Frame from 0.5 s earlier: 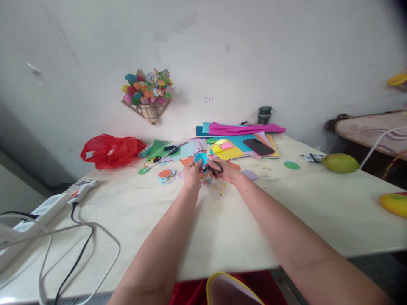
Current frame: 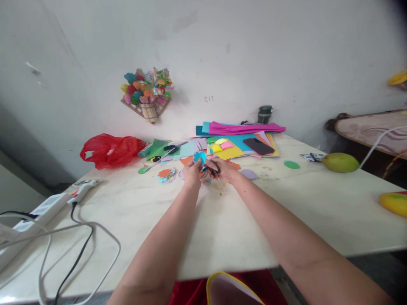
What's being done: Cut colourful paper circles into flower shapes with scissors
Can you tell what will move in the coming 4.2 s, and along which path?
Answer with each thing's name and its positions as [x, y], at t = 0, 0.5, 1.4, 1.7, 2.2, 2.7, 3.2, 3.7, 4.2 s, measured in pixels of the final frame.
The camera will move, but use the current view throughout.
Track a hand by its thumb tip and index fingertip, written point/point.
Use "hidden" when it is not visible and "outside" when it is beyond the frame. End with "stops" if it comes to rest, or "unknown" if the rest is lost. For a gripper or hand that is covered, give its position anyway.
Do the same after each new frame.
black-handled scissors: [209, 165] [209, 165] [211, 165] [211, 166] [217, 159] [214, 160] [214, 159] [211, 162] [207, 164]
blue paper flower: [200, 158] [199, 158] [198, 159] [197, 161] [205, 167] [208, 172] [204, 165] [194, 158] [195, 158]
left hand: [203, 157]/[199, 163] [202, 157]/[199, 162] [201, 160]/[196, 162] [200, 162]/[196, 163] [207, 168]/[204, 169] [211, 172]/[208, 172] [207, 167]/[203, 167] [198, 157]/[194, 159] [198, 158]/[195, 159]
right hand: [201, 162]/[208, 169] [200, 164]/[209, 169] [201, 167]/[210, 169] [201, 167]/[212, 170] [207, 163]/[211, 158] [210, 167]/[209, 160] [205, 161]/[210, 158] [201, 163]/[207, 166] [198, 164]/[204, 170]

